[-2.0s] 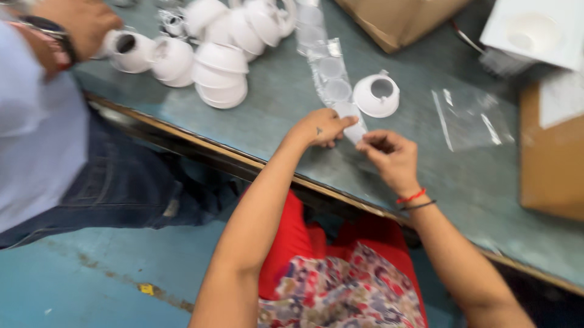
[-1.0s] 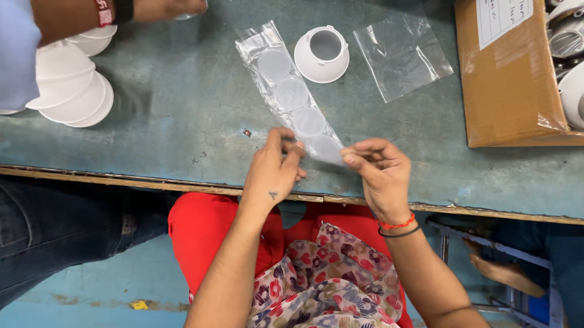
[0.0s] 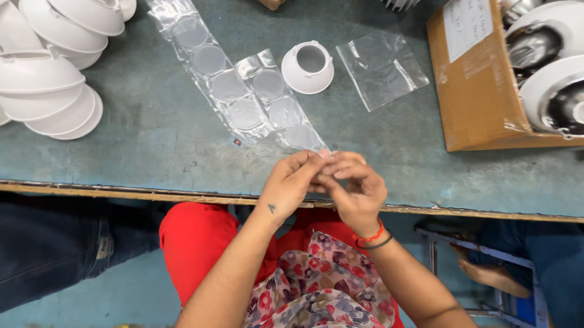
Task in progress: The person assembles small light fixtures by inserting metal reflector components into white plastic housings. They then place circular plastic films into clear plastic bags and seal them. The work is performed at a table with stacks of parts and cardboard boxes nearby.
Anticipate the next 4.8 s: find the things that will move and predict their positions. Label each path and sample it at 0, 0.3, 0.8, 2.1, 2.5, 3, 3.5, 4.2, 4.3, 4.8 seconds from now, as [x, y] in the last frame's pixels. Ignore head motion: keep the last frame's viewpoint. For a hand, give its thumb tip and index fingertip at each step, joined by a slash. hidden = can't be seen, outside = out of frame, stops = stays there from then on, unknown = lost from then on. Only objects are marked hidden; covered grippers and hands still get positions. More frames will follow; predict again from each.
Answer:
clear plastic strip of round films: [287, 117] [287, 117] [287, 121] [291, 125] [293, 126] [295, 127] stops
left hand: [316, 154]/[327, 164] [318, 169]/[325, 170] [318, 177]/[331, 177] [326, 183]/[333, 179] [324, 182]/[331, 183] [327, 185]/[331, 182] [329, 190]/[331, 185] [325, 186]/[329, 181] [326, 186]/[331, 180] [329, 190]/[332, 183]
right hand: [330, 176]/[346, 169] [334, 182]/[350, 171] [334, 187]/[350, 174] [336, 187]/[352, 177] [332, 188]/[345, 182] stops

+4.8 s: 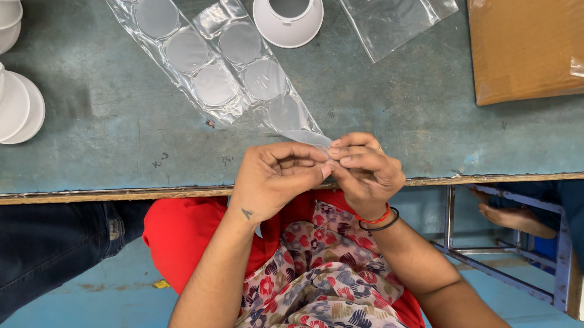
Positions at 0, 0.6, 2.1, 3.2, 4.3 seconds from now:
clear plastic strip of round films: [276, 97] [276, 100] [270, 114] [266, 113] [260, 112]
left hand: [319, 169]/[323, 159] [315, 168]/[320, 162] [295, 160]/[300, 165] [307, 167]/[294, 154] [308, 168]/[293, 157]
right hand: [326, 164]/[343, 158] [322, 166]/[342, 164] [335, 186]/[336, 166] [330, 168]/[328, 155] [320, 174]/[323, 163]

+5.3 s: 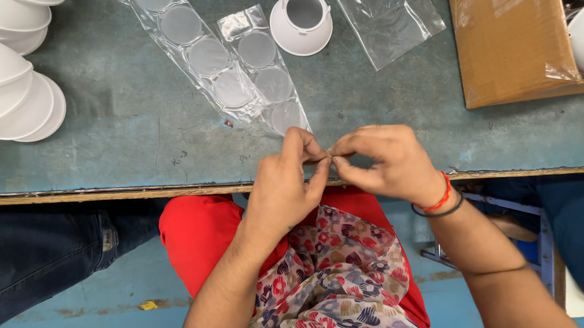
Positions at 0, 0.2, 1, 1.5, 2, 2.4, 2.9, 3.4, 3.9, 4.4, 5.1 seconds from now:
clear plastic strip of round films: [281, 102] [283, 102] [279, 116] [279, 114] [296, 147] [280, 49] [304, 83] [311, 94] stops
clear plastic strip of round films: hidden hidden hidden hidden hidden [327, 111] [332, 134] stops
left hand: [327, 160]/[310, 146] [329, 162]/[311, 148] [321, 191]/[310, 178] [294, 175]/[302, 175] [286, 155]/[271, 135] [286, 81]/[284, 59] [309, 115]/[312, 68] [311, 105]/[309, 85] [315, 114]/[309, 98] [307, 110]/[305, 103] [312, 111]/[310, 100]
right hand: [340, 162]/[340, 154] [339, 156]/[340, 152] [321, 173]/[318, 166] [313, 187]/[317, 179] [333, 257]/[336, 256] [378, 179]/[365, 159] [322, 97]/[322, 93] [322, 112]/[318, 108] [316, 118]/[321, 109] [314, 121]/[318, 115] [327, 115]/[325, 109]

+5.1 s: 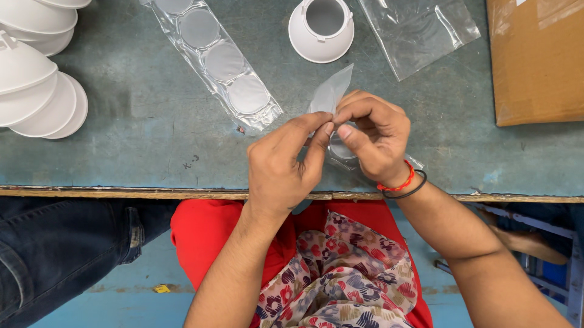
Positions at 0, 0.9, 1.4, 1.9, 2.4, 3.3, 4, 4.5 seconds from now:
clear plastic strip of round films: [324, 108] [316, 112] [317, 112] [314, 114] [314, 113] [310, 114] stops
left hand: [327, 126]/[325, 115] [313, 132]/[312, 126] [310, 129]/[312, 127] [310, 132]/[309, 129] [304, 128]/[305, 129] [303, 128]/[302, 131] [299, 133]/[300, 132] [299, 137]/[301, 132]
right hand: [343, 129]/[341, 121] [319, 129]/[329, 128] [321, 130]/[329, 129] [314, 131]/[325, 129] [314, 129]/[324, 129] [313, 130]/[323, 133] [311, 132]/[322, 134] [310, 135]/[320, 137]

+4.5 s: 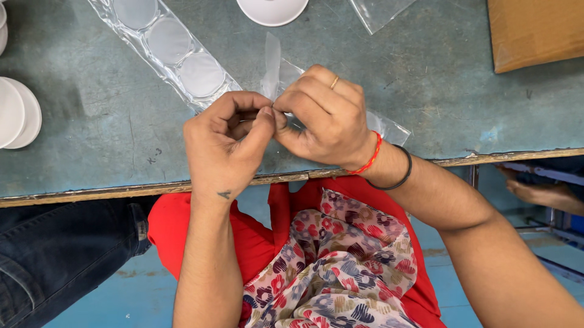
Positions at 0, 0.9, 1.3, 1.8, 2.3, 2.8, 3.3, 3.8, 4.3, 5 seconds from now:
clear plastic strip of round films: [271, 87] [274, 90] [279, 89] [278, 92] [274, 97] [277, 85] [283, 82] [283, 74] stops
left hand: [266, 109]/[268, 104] [266, 111]/[271, 116] [273, 115]/[274, 113] [273, 117]/[272, 117] [275, 120]/[268, 120] [242, 95]/[233, 83] [273, 95]/[272, 79] [278, 101]/[276, 84] stops
right hand: [276, 106]/[285, 107] [285, 114]/[289, 111] [287, 113]/[295, 109] [287, 116]/[294, 113] [297, 110]/[297, 113] [303, 78]/[300, 82] [300, 83]/[296, 66] [294, 96]/[308, 76] [298, 93]/[299, 80] [297, 92]/[324, 86]

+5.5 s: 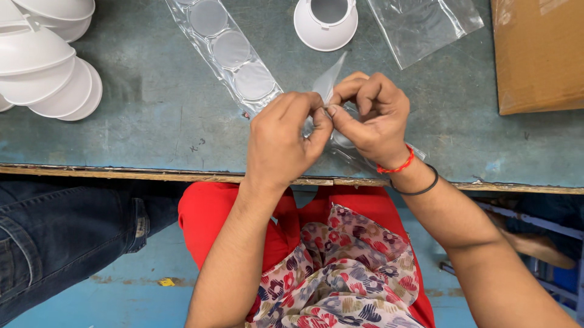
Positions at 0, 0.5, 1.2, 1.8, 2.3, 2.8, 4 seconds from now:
left hand: [323, 112]/[317, 103] [322, 112]/[318, 102] [316, 111]/[317, 101] [324, 119]/[322, 101] [308, 111]/[314, 102] [311, 111]/[314, 108] [315, 117]/[315, 103]
right hand: [332, 108]/[364, 108] [335, 105]/[365, 104] [329, 116]/[343, 103] [336, 116]/[331, 109] [326, 120]/[330, 101] [321, 116]/[326, 100] [327, 111]/[330, 103]

